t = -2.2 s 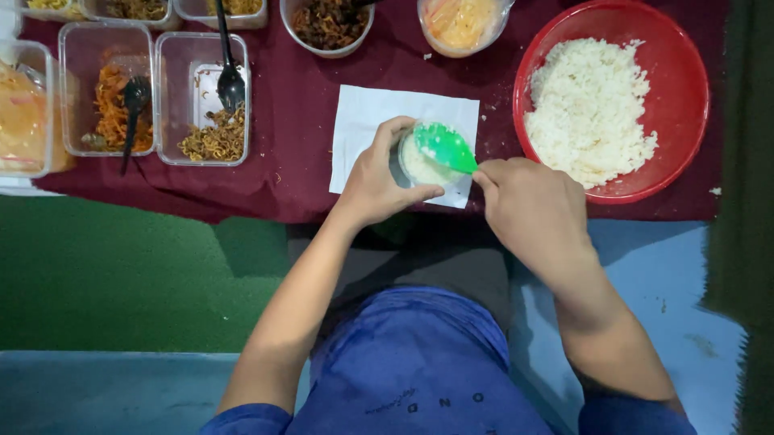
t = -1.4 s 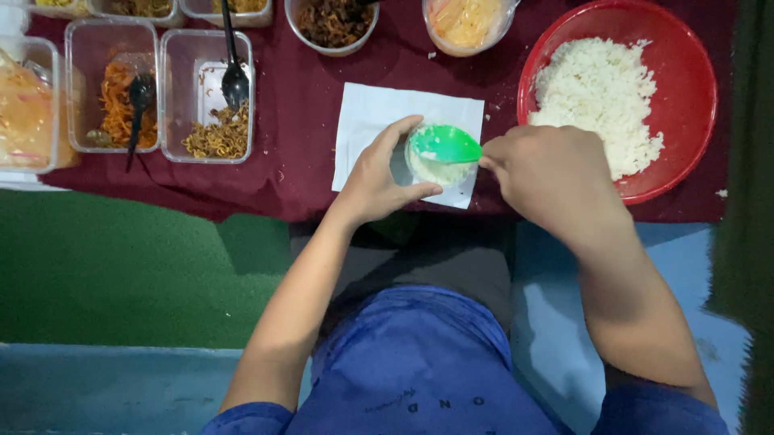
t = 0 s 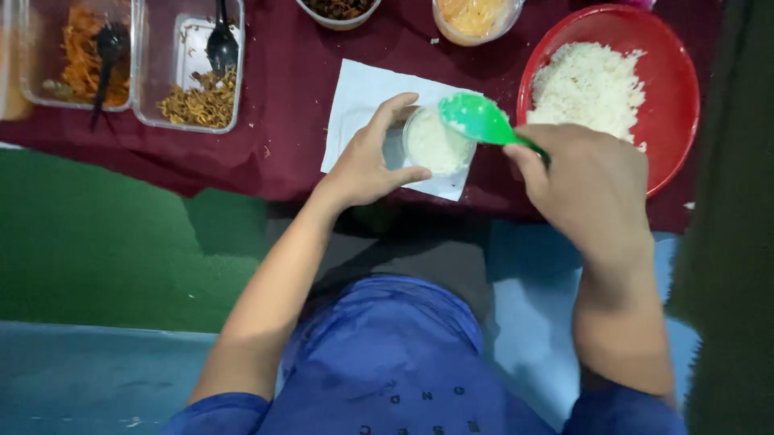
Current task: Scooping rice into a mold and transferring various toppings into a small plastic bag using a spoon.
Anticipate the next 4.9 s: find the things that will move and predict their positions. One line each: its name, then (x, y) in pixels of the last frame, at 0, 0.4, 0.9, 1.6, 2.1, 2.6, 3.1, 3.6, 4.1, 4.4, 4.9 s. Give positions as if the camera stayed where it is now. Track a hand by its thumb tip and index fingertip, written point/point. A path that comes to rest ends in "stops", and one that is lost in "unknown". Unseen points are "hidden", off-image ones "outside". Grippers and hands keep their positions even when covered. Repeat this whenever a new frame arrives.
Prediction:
green plastic rice spoon: (486, 123) (506, 133) (502, 155) (447, 139) (463, 132) (479, 140) (482, 156) (452, 143) (446, 151) (444, 155) (436, 145)
small clear cup of rice: (437, 141) (444, 142) (438, 142) (421, 142) stops
left hand: (430, 178)/(415, 97) (465, 188)/(444, 97) (413, 181)/(466, 105) (433, 181)/(409, 99) (410, 156)/(391, 96) (436, 172)/(387, 106) (422, 191)/(443, 92) (416, 197)/(403, 88) stops
right hand: (512, 145)/(516, 137) (542, 166)/(534, 165) (540, 184)/(530, 185) (478, 162)/(467, 162) (501, 151)/(503, 152) (516, 165)/(516, 158) (519, 181)/(516, 177) (485, 164)/(478, 160) (481, 168)/(477, 172) (479, 167)/(487, 185) (472, 157)/(483, 184)

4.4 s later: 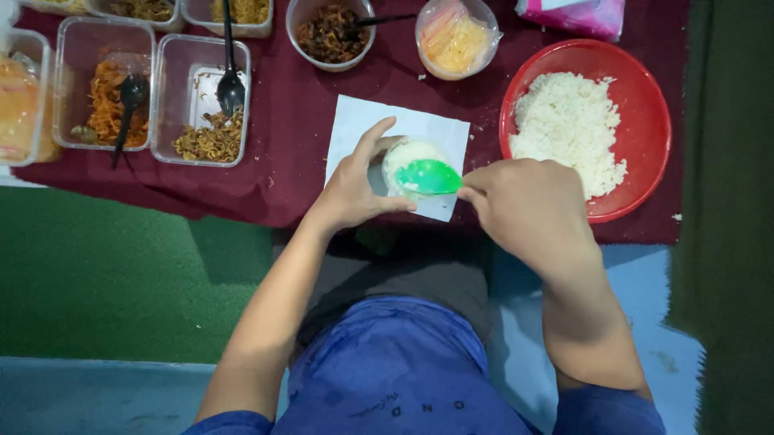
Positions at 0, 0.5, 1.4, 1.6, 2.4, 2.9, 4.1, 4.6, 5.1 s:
green plastic rice spoon: (433, 178) (425, 168) (421, 159) (425, 165) (443, 176) (440, 171) (441, 171) (435, 179) (435, 178)
right hand: (466, 187)/(475, 203) (459, 177)/(471, 202) (447, 175)/(463, 186) (451, 177)/(468, 192) (471, 199)/(469, 197) (468, 191)/(466, 186) (470, 193)/(463, 188) stops

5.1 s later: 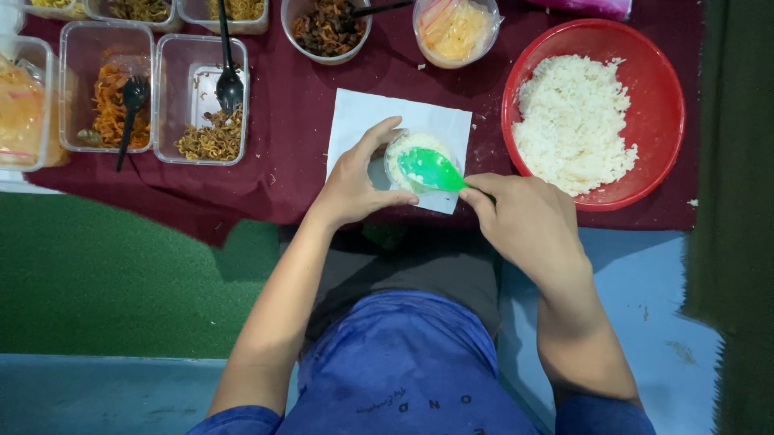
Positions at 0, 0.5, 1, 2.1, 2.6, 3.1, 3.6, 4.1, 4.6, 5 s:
green plastic rice spoon: (434, 170) (435, 170) (433, 176) (433, 173) (433, 174) (433, 167) (434, 161) (436, 164) (431, 148) (437, 148)
left hand: (416, 207)/(397, 117) (417, 206)/(399, 117) (415, 206)/(393, 112) (417, 206)/(393, 113) (416, 206)/(393, 114) (407, 198)/(397, 114) (416, 197)/(394, 110) (408, 191)/(387, 107) stops
right hand: (466, 186)/(460, 185) (467, 186)/(462, 185) (468, 188)/(460, 186) (468, 187)/(462, 185) (469, 186)/(463, 183) (468, 181)/(462, 178) (462, 182)/(458, 182) (478, 174)/(477, 184) (465, 164)/(470, 179) (476, 155)/(483, 169)

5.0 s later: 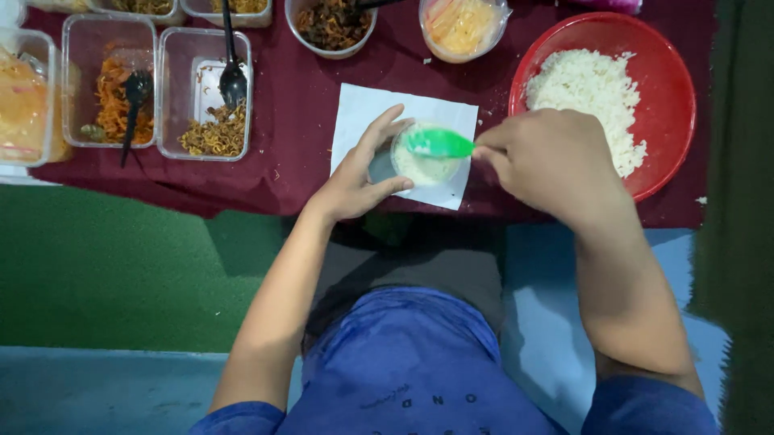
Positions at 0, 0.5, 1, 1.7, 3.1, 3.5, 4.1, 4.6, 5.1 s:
green plastic rice spoon: (443, 144) (440, 151) (443, 147) (486, 146) (443, 162) (439, 149) (438, 155) (438, 171) (439, 175)
left hand: (414, 185)/(402, 104) (412, 184)/(402, 107) (414, 183)/(402, 107) (447, 186)/(422, 114) (427, 199)/(400, 124) (427, 199)/(401, 133) (429, 199)/(399, 136) (429, 198)/(398, 128) (426, 204)/(399, 119)
right hand: (482, 151)/(489, 166) (480, 155)/(489, 170) (482, 160)/(489, 174) (523, 175)/(514, 163) (480, 172)/(476, 174) (472, 163)/(472, 172) (474, 167)/(479, 181) (467, 197)/(460, 185) (475, 206)/(463, 197)

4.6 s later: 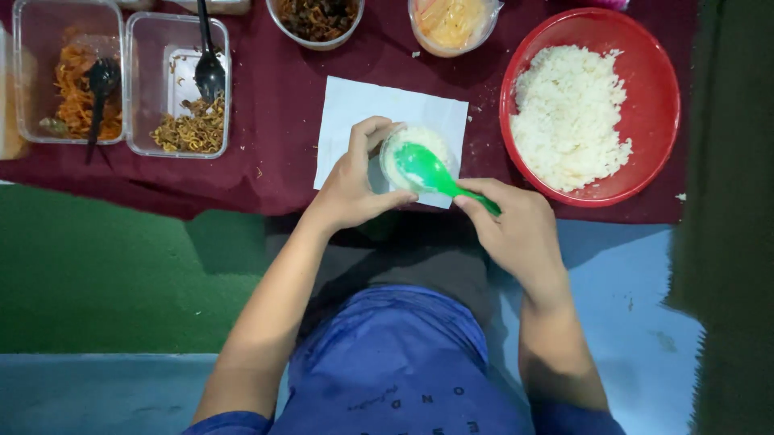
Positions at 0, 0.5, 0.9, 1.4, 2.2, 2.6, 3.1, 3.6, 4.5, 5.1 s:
green plastic rice spoon: (432, 172) (432, 177) (457, 163) (449, 158) (560, 140) (568, 128) stops
small clear cup of rice: (415, 160) (415, 159) (411, 159) (415, 159) (416, 158) (417, 159) (420, 161) (365, 134) (364, 137) (355, 140)
left hand: (421, 199)/(389, 125) (418, 204)/(390, 116) (416, 202)/(389, 113) (420, 201)/(391, 112) (420, 203)/(398, 116) (424, 197)/(393, 117) (433, 200)/(412, 110) (387, 165)/(347, 92) (395, 176)/(343, 102) (375, 163)/(334, 110)
right hand: (460, 197)/(452, 184) (468, 207)/(457, 197) (483, 197)/(486, 188) (478, 193)/(473, 186) (576, 184)/(575, 162) (580, 171)/(579, 149) (548, 176)/(541, 184) (426, 189)/(429, 170) (457, 99)/(469, 63) (441, 14)/(451, 6)

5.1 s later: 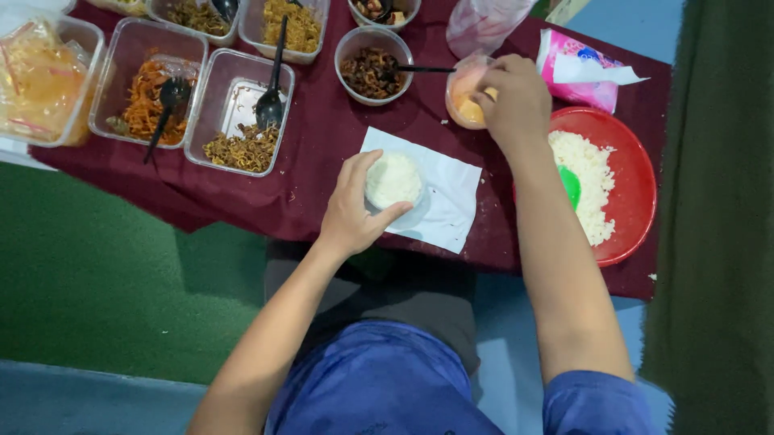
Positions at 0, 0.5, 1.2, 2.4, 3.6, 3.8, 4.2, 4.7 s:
small clear cup of rice: (393, 182) (399, 182) (402, 171) (393, 182) (468, 174) stops
small clear zip bag: hidden (485, 127) (439, 191) (349, 201) (388, 214) (371, 205) (310, 205) (325, 172)
round tub of dark brown topping: (374, 66) (374, 66) (374, 66) (374, 66) (374, 66) (374, 66) (371, 90) (381, 185)
left hand: (407, 204)/(379, 155) (415, 172)/(393, 135) (412, 190)/(414, 184) (339, 188)/(339, 182) (360, 209)/(361, 203) (342, 203)/(345, 205) (279, 202)/(281, 204) (296, 187)/(297, 185)
right hand: (472, 96)/(482, 92) (505, 124)/(513, 114) (464, 184)/(479, 180) (365, 213)/(398, 143) (407, 191)/(419, 174) (395, 118)/(405, 105) (403, 111)/(398, 107) (420, 196)/(443, 169)

